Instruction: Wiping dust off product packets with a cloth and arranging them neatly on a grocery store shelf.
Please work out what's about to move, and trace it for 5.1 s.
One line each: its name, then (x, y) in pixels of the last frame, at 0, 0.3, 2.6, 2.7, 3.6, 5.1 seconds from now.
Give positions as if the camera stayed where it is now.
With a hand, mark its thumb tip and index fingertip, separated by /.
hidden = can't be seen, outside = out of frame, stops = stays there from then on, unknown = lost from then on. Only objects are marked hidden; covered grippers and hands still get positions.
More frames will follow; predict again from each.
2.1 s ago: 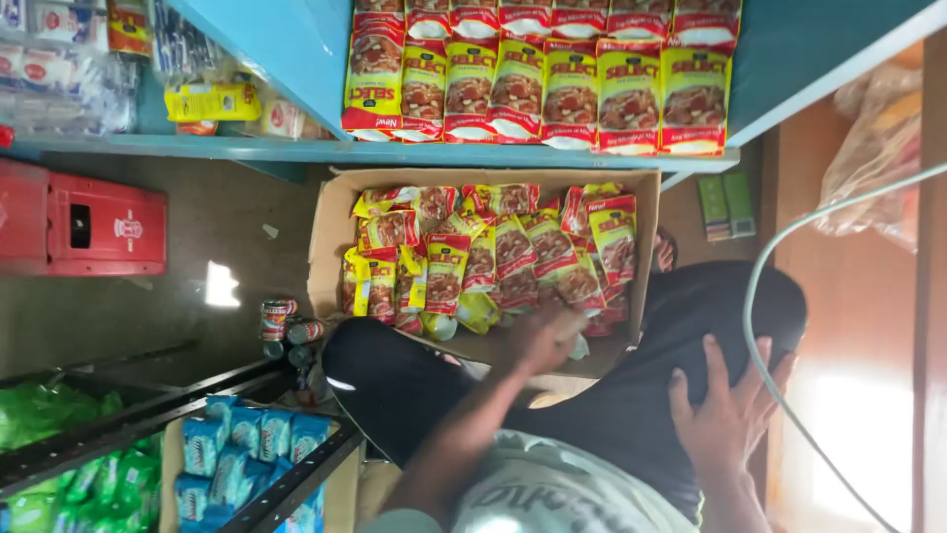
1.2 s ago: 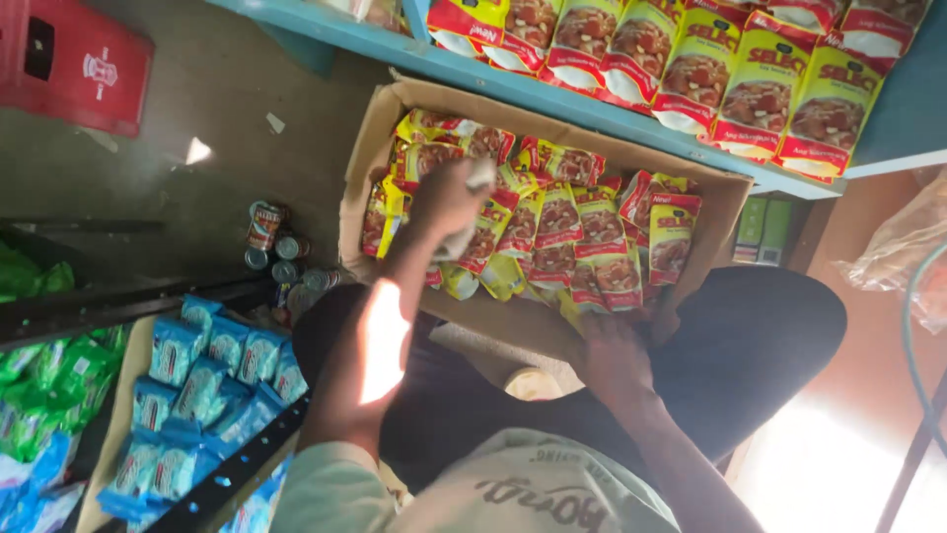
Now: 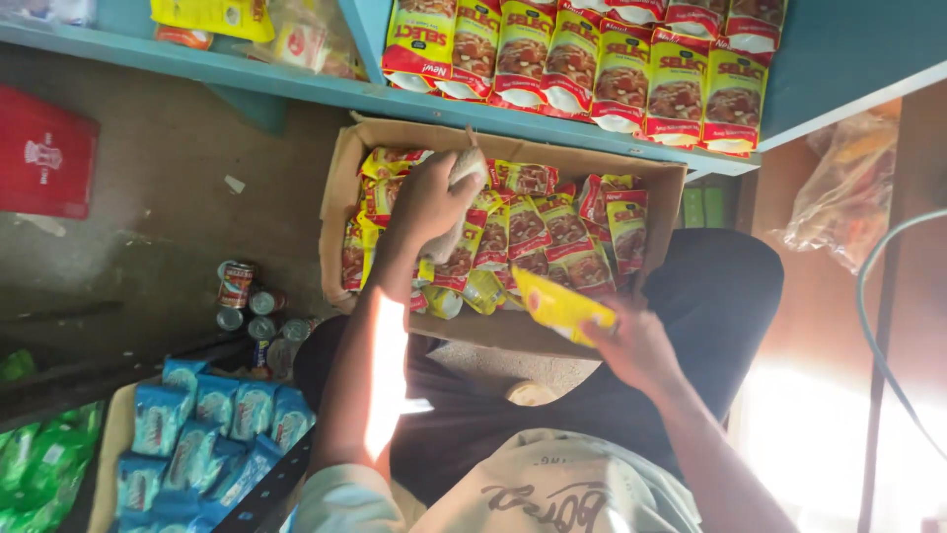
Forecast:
grey-beige wiping cloth: (459, 200) (494, 209) (471, 241) (466, 242) (479, 231) (448, 197)
yellow and red Select sauce pouch: (562, 308) (561, 214) (483, 189) (473, 187) (485, 173) (510, 144)
left hand: (481, 182)/(468, 165) (485, 159)/(504, 149) (480, 173)/(469, 162) (471, 170)/(462, 160) (475, 155)/(465, 146) (455, 134)/(449, 124)
right hand: (587, 323)/(595, 300) (583, 261)/(579, 227) unknown

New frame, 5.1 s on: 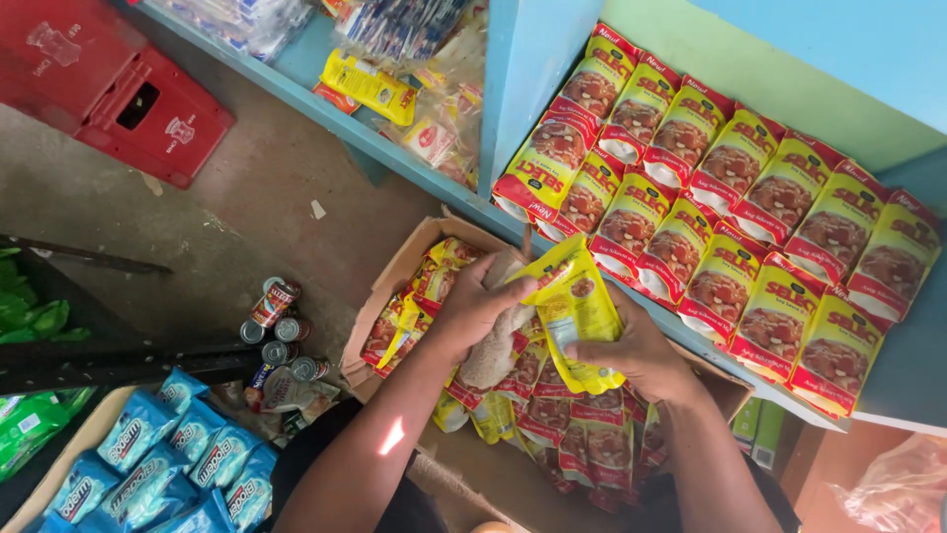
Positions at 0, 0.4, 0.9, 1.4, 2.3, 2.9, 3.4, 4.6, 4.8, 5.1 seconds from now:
grey-beige wiping cloth: (494, 329) (471, 329) (448, 259) (549, 314) (566, 325) (534, 301) (527, 290) (536, 351) (530, 346) (532, 341)
yellow and red Select sauce pouch: (577, 314) (559, 325) (569, 304) (555, 294) (541, 302) (545, 317) (544, 319) (608, 270) (604, 274) (599, 273)
left hand: (530, 281)/(529, 262) (517, 285)/(523, 263) (453, 223)/(449, 211) (555, 333)/(558, 287) (562, 355)/(577, 314) (535, 313)/(540, 287) (529, 307)/(532, 285) (541, 321)/(537, 303) stops
right hand: (566, 354)/(567, 283) (565, 383)/(551, 298) (586, 357)/(560, 294) (606, 279)/(559, 272) (601, 276)/(546, 265) (605, 276)/(539, 270) (605, 276)/(542, 266) (634, 296)/(615, 253) (632, 298)/(602, 256) (618, 297)/(598, 249)

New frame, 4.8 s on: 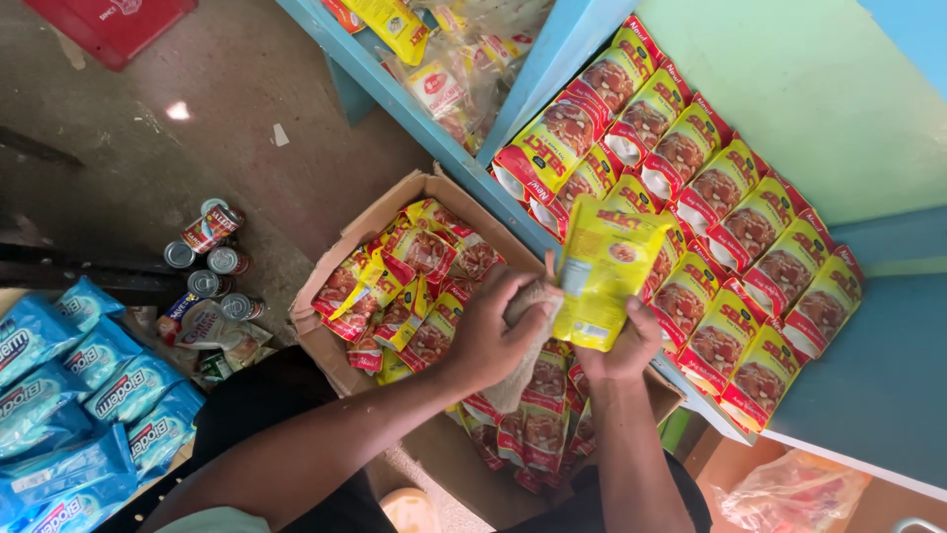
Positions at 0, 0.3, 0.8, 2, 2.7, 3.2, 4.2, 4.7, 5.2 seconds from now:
grey-beige wiping cloth: (525, 333) (524, 328) (511, 301) (511, 307) (513, 262) (570, 291) (566, 296) (504, 269) (507, 284)
yellow and red Select sauce pouch: (607, 272) (605, 271) (599, 274) (583, 275) (559, 287) (558, 274) (538, 281) (596, 271) (559, 293)
left hand: (542, 305)/(542, 284) (542, 306)/(542, 289) (530, 272)/(536, 256) (528, 271)/(526, 256) (531, 255)/(522, 212) (555, 326)/(570, 294) (547, 324)/(563, 303) (515, 235)/(516, 213) (522, 257)/(516, 228)
right hand: (633, 302)/(607, 253) (623, 300)/(606, 245) (628, 296)/(606, 249) (575, 308)/(579, 254) (622, 298)/(575, 259) (643, 271)/(566, 251) (634, 271)/(549, 264) (645, 310)/(607, 252) (552, 302)/(548, 267)

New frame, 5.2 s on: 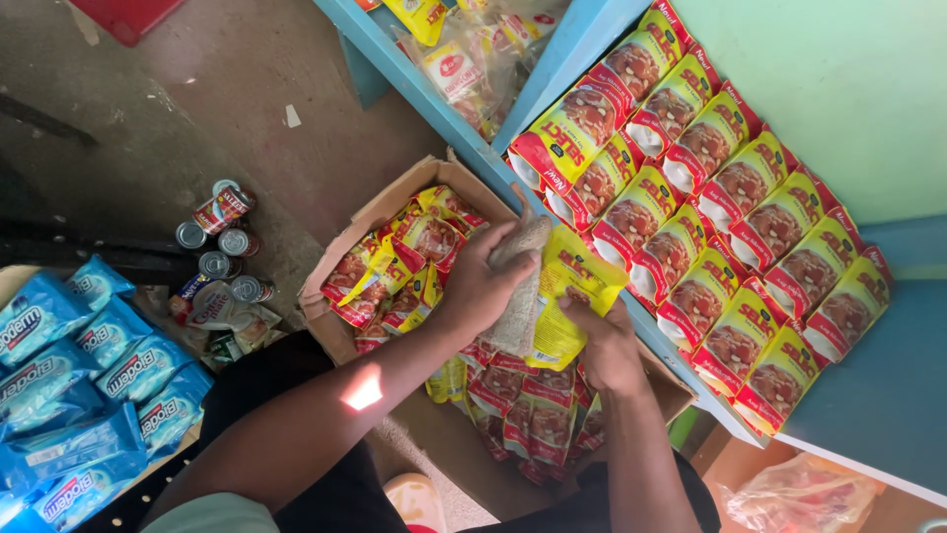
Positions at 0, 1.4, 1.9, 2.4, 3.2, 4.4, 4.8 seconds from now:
grey-beige wiping cloth: (518, 284) (517, 278) (547, 276) (534, 337) (542, 276) (581, 297) (552, 252)
yellow and red Select sauce pouch: (570, 296) (538, 315) (558, 311) (609, 308) (582, 301) (566, 308) (560, 323)
left hand: (535, 258)/(530, 229) (529, 262)/(533, 225) (541, 290)/(557, 266) (561, 282)/(582, 282) (564, 283)/(567, 237) (562, 322)/(587, 302) (533, 275)/(558, 239)
right hand: (563, 304)/(560, 269) (536, 332)/(522, 295) (568, 311)/(556, 272) (648, 281)/(630, 257) (624, 268)/(579, 251) (623, 275)/(569, 277) (575, 320)/(540, 288)

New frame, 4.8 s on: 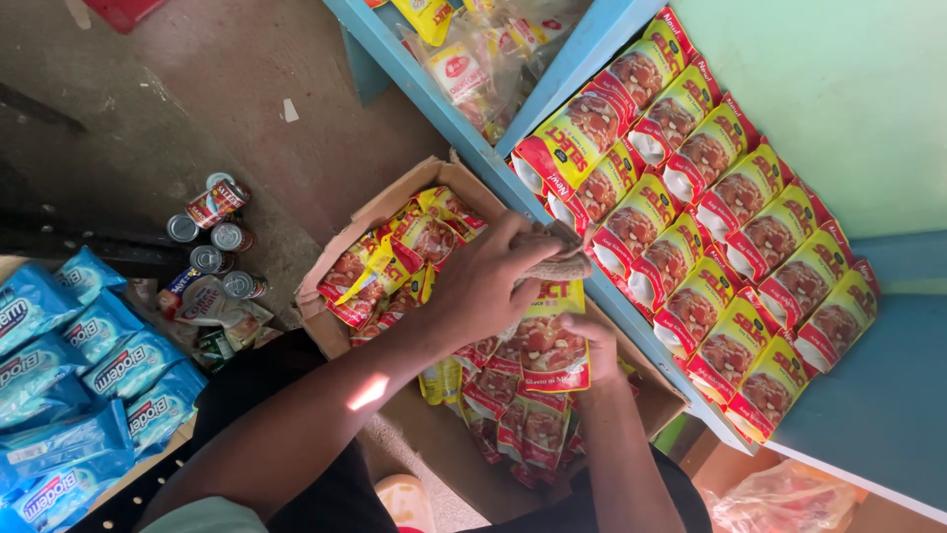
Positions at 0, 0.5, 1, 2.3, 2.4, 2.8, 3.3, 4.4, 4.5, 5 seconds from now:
grey-beige wiping cloth: (553, 255) (527, 248) (543, 246) (541, 280) (553, 290) (526, 252) (568, 287) (545, 298) (541, 303) (545, 280)
yellow and red Select sauce pouch: (555, 326) (589, 301) (557, 304) (590, 282) (606, 277) (546, 302) (549, 296) (602, 281) (624, 275) (564, 292)
left hand: (533, 278)/(559, 242) (519, 253)/(535, 214) (527, 266)/(548, 234) (537, 288)/(555, 249) (541, 307)/(558, 273) (519, 264)/(535, 222) (547, 302)/(566, 290) (549, 297)/(559, 261) (557, 305)/(563, 271) (547, 288)/(553, 257)
right hand: (571, 323)/(535, 290) (612, 303)/(591, 264) (576, 291)/(570, 264) (595, 294)/(598, 254) (609, 285)/(609, 252) (557, 304)/(557, 269) (582, 283)/(563, 263) (629, 276)/(603, 248) (652, 276)/(628, 249) (589, 279)/(570, 260)

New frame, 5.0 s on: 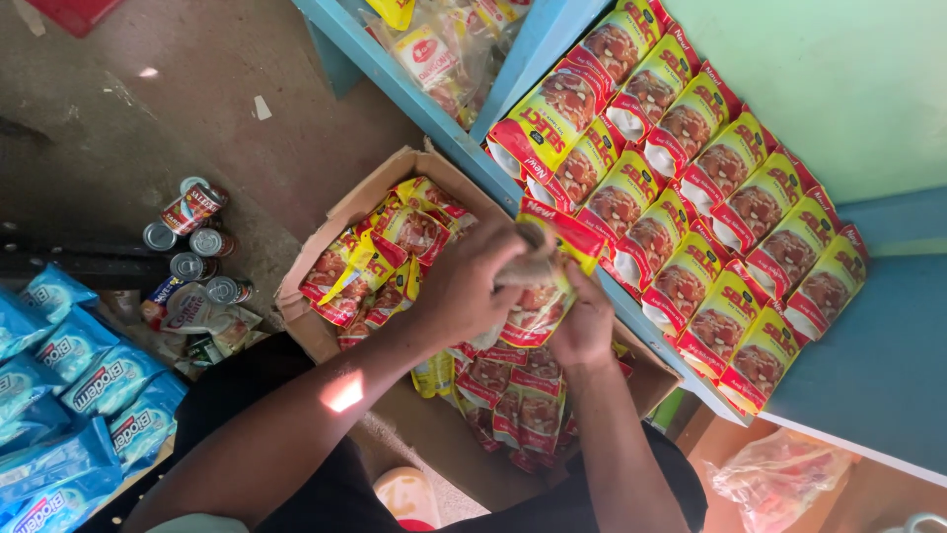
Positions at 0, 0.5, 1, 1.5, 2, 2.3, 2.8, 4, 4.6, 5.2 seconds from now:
grey-beige wiping cloth: (522, 268) (537, 262) (562, 319) (539, 325) (531, 311) (540, 310) (542, 326) (541, 322) (546, 326) (534, 295)
yellow and red Select sauce pouch: (547, 277) (530, 286) (652, 262) (622, 269) (607, 267) (610, 270) (602, 268) (606, 268) (614, 272) (614, 271)
left hand: (525, 276)/(529, 244) (521, 291)/(529, 268) (534, 339)/(551, 318) (545, 319)/(546, 288) (550, 323)/(548, 291) (532, 318)/(549, 291) (545, 331)/(554, 306) (551, 327)/(550, 301) (554, 336)/(553, 312) (546, 306)/(541, 279)
right hand: (572, 262)/(552, 244) (563, 267)/(539, 254) (688, 254)/(658, 223) (642, 268)/(620, 239) (611, 270)/(600, 246) (622, 268)/(605, 244) (605, 267)/(588, 249) (614, 268)/(600, 249) (629, 262)/(611, 245) (632, 265)/(614, 241)

